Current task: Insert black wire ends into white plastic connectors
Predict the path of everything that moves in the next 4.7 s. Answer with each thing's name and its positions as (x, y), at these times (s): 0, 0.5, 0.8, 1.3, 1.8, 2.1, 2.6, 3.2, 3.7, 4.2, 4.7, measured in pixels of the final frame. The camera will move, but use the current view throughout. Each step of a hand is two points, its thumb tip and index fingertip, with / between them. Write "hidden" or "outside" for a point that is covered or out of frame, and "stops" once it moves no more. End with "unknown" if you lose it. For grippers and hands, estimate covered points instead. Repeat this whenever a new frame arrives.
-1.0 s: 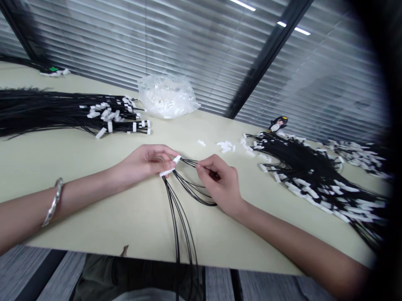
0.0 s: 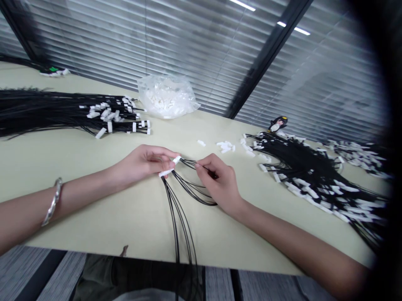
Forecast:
right hand: (199, 169)/(200, 171) (195, 172)/(194, 172) (198, 167)/(198, 168) (198, 167)/(199, 170) (195, 173)/(194, 174) (194, 177)/(194, 177) (196, 174)/(196, 175) (194, 174)/(194, 175) (195, 174)/(193, 175) (196, 173)/(195, 174) (194, 176)/(194, 175)

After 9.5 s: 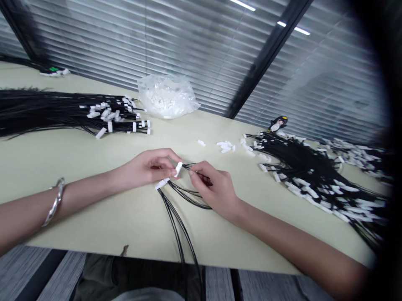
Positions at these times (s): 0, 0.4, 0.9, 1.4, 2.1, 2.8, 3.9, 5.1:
black wire harness with white connectors: (170, 182) (169, 183) (169, 185) (169, 183) (175, 186) (177, 174) (176, 167) (158, 174)
left hand: (177, 172)/(182, 165) (178, 175)/(182, 170) (178, 176)/(182, 171) (180, 173)/(184, 164) (176, 184)/(187, 170) (174, 178)/(177, 171) (177, 161)/(177, 161) (159, 170)/(161, 170)
right hand: (193, 176)/(192, 175) (192, 176)/(191, 177) (191, 177)/(189, 178) (193, 171)/(193, 172) (221, 146)/(218, 144) (216, 153)/(208, 149) (190, 191)/(184, 184) (157, 196)/(158, 191)

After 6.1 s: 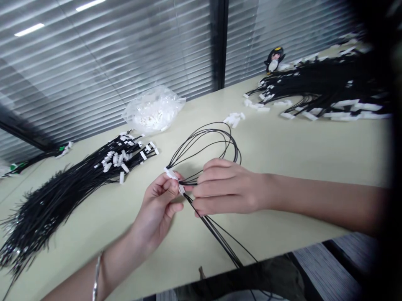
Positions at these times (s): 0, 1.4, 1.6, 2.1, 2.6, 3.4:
right hand: (203, 210)/(199, 202) (205, 210)/(201, 201) (206, 189)/(200, 187) (234, 165)/(226, 174) (200, 198)/(193, 196) (203, 200)/(196, 203)

